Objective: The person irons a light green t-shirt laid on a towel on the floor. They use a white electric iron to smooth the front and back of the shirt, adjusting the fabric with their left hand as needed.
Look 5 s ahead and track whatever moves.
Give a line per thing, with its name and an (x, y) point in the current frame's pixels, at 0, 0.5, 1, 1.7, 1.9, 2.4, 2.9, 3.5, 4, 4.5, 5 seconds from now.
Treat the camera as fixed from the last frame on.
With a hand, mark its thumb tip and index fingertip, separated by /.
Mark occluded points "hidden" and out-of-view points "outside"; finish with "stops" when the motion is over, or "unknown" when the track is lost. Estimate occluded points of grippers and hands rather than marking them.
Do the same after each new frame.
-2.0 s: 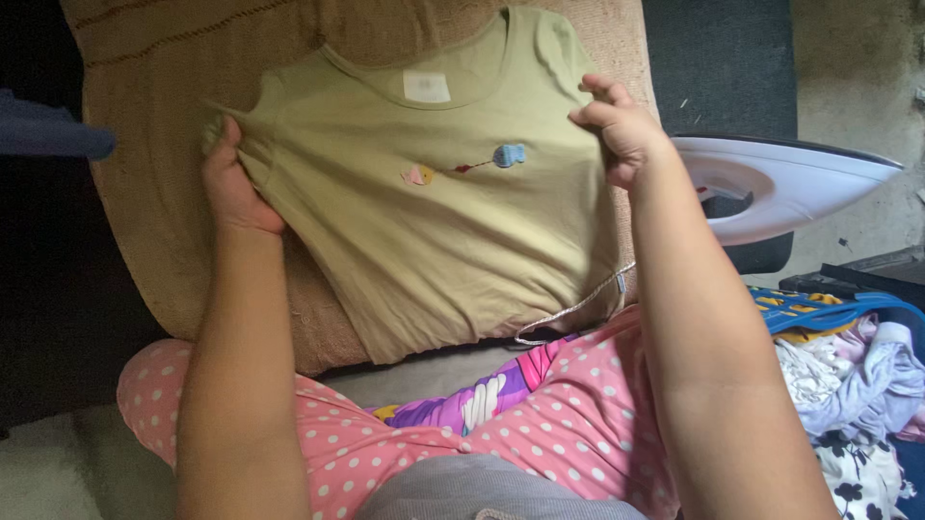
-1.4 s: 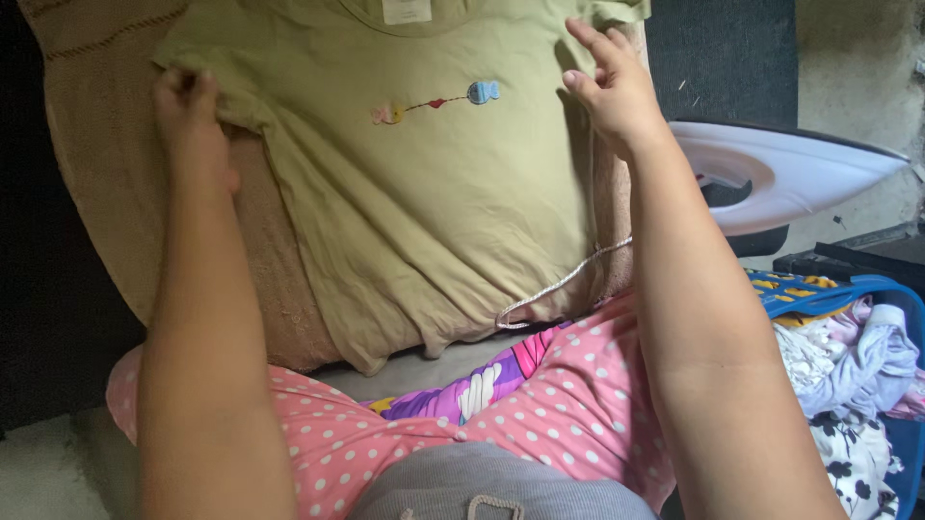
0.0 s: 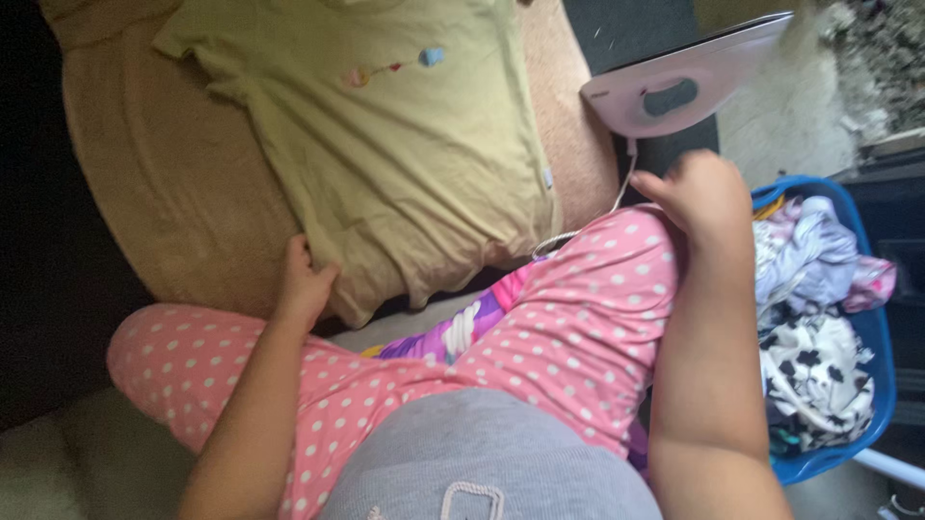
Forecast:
light green t-shirt: (402, 123) (409, 133) (408, 137) (406, 125) (407, 127) (413, 121) (402, 121) (429, 101) (419, 121) (413, 124) (424, 119)
white electric iron: (679, 87) (657, 57) (635, 65) (640, 51) (640, 51) (640, 51) (640, 51) (671, 57) (696, 20) stops
left hand: (339, 257)/(318, 233) (331, 247)/(324, 244) (333, 248)/(324, 245) (328, 252)/(321, 242) (323, 264)/(315, 257) (315, 229)/(288, 231) (257, 154)/(248, 157) (559, 76)/(562, 64) (550, 35)/outside outside (558, 44)/(550, 21)
right hand: (636, 183)/(672, 169) (657, 71)/(675, 54) (636, 97)/(659, 75) (542, 184)/(533, 182) (559, 176)/(554, 177) (525, 163)/(527, 140) (504, 153)/(517, 125) (662, 84)/(702, 67) (682, 46)/(711, 46) (693, 37)/(721, 41) (693, 33)/(723, 37)

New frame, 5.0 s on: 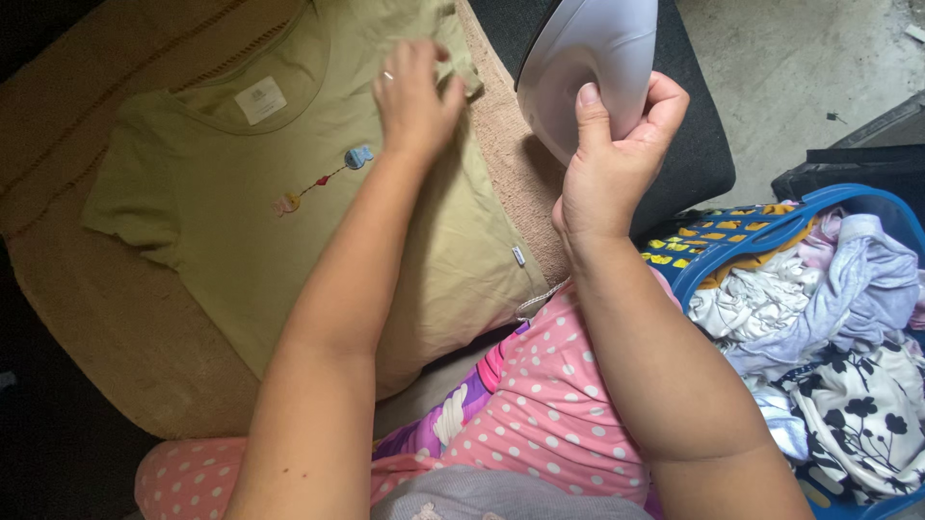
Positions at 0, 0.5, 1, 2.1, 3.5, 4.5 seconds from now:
white electric iron: (587, 72) (512, 131) (407, 196) (407, 237) (304, 181) (436, 257)
left hand: (458, 82)/(439, 58) (386, 157)/(356, 107) (351, 222)/(307, 178) (344, 219)/(294, 175) (335, 222)/(273, 186) (358, 234)/(317, 188)
right hand: (588, 87)/(631, 80) (516, 125)/(550, 91) (435, 208)/(404, 149) (445, 238)/(413, 181) (320, 173)/(282, 115) (469, 262)/(443, 211)

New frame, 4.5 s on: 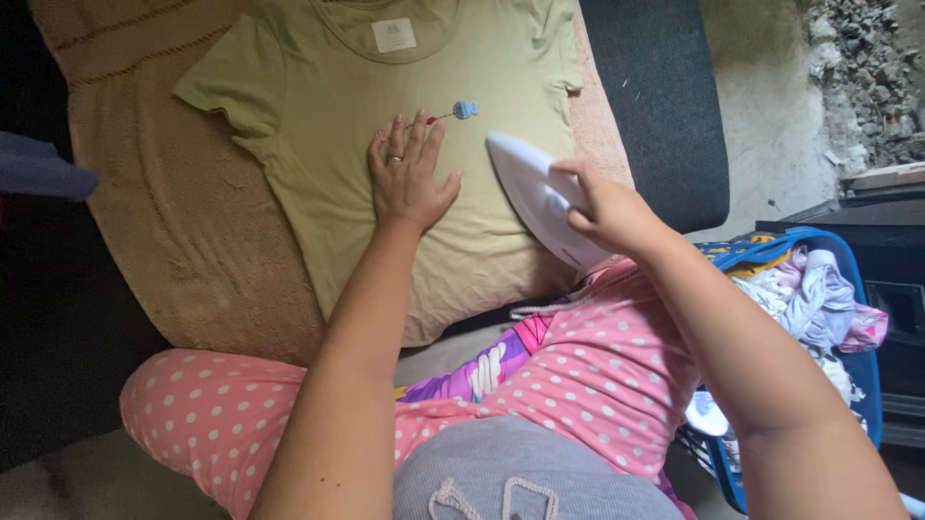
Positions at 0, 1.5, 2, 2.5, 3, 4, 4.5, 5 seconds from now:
white electric iron: (549, 199) (459, 249) (430, 222) (488, 207) (467, 217) (432, 211) (515, 174) (348, 171)
left hand: (455, 176)/(439, 122) (321, 284)/(310, 287) (321, 285)/(310, 287) (316, 281)/(311, 284) stops
right hand: (569, 213)/(560, 165) (466, 286)/(482, 253) (420, 230)/(440, 193) (482, 213)/(508, 182) (469, 230)/(501, 202) (431, 226)/(458, 194) (510, 171)/(544, 150) (326, 170)/(359, 138)

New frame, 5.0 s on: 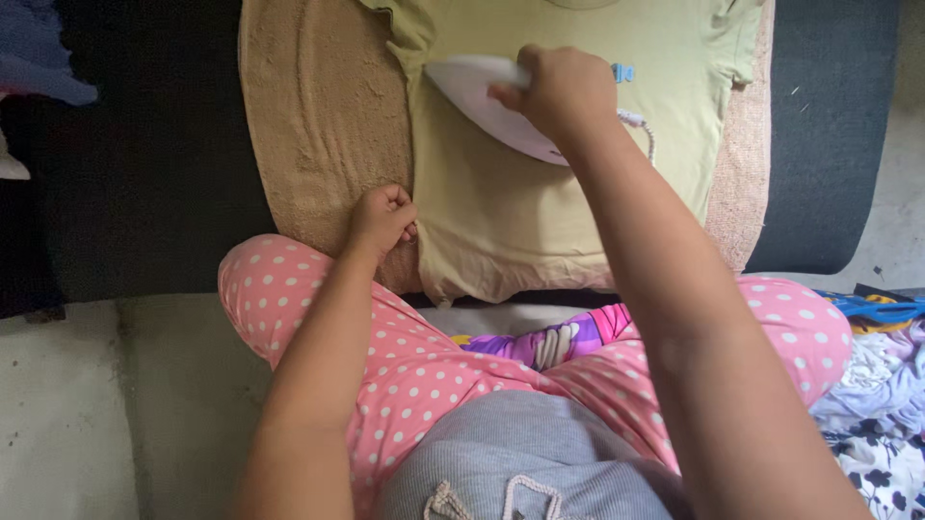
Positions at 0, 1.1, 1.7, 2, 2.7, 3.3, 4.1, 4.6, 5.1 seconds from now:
white electric iron: (506, 107) (567, 204) (586, 100) (529, 32) (623, 171) (637, 207) (673, 143) (581, 85) (558, 32)
left hand: (416, 208)/(411, 212) (437, 180)/(428, 165) (513, 162)/(495, 110) (516, 160)/(493, 106) (513, 160)/(493, 107) (497, 160)/(491, 109) (500, 156)/(495, 110) outside outside
right hand: (489, 99)/(527, 77) (560, 223)/(587, 200) (587, 91)/(599, 42) (527, 11)/outside (635, 180)/(635, 136) (632, 236)/(672, 220) (679, 127)/(710, 130) (600, 93)/(588, 45) (569, 40)/outside

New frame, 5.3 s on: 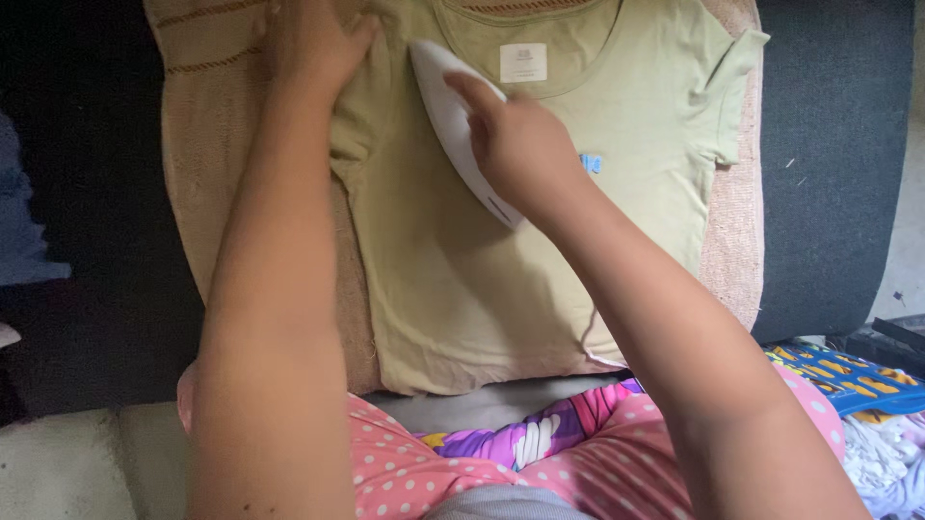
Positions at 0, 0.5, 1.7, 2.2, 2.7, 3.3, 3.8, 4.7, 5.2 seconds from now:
white electric iron: (468, 133) (461, 186) (372, 110) (349, 132) (541, 287) (605, 194) (663, 234) (675, 136) (720, 261)
left hand: (372, 17)/outside (295, 85)/(253, 66) (338, 162)/(303, 120) (316, 168)/(278, 125) (350, 164)/(331, 123) (518, 232)/(498, 178) (540, 245)/(536, 194) stops
right hand: (477, 120)/(455, 75) (460, 174)/(439, 128) (345, 66)/(323, 25) (326, 108)/(291, 63) (562, 305)/(532, 264) (616, 174)/(624, 126) (682, 224)/(698, 181) (690, 98)/(710, 52) (737, 265)/(753, 220)

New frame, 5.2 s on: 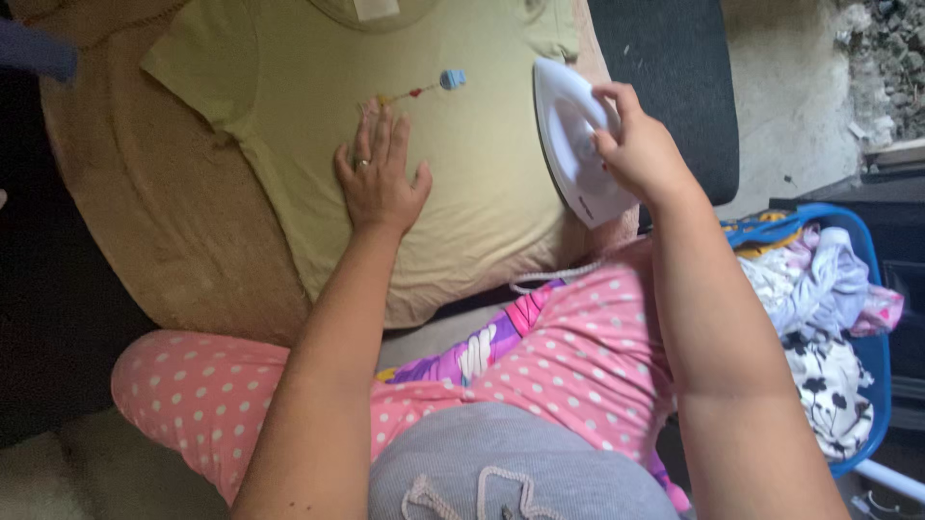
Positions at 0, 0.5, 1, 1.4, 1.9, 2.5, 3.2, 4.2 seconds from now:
light green t-shirt: (419, 142) (419, 142) (431, 145) (437, 146) (435, 153) (411, 152) stops
white electric iron: (581, 142) (452, 227) (535, 189) (458, 223) (422, 231) (522, 175) (391, 239) (380, 262)
left hand: (423, 166)/(400, 115) (333, 280)/(302, 265) (326, 270)/(314, 271) (332, 269)/(316, 268) (338, 272)/(318, 267) (336, 270)/(314, 269) stops
right hand: (594, 140)/(598, 97) (453, 252)/(456, 217) (524, 186)/(546, 156) (446, 232)/(486, 211) (410, 250)/(451, 222) (502, 162)/(541, 142) (372, 255)/(409, 221) (389, 279)/(381, 233)

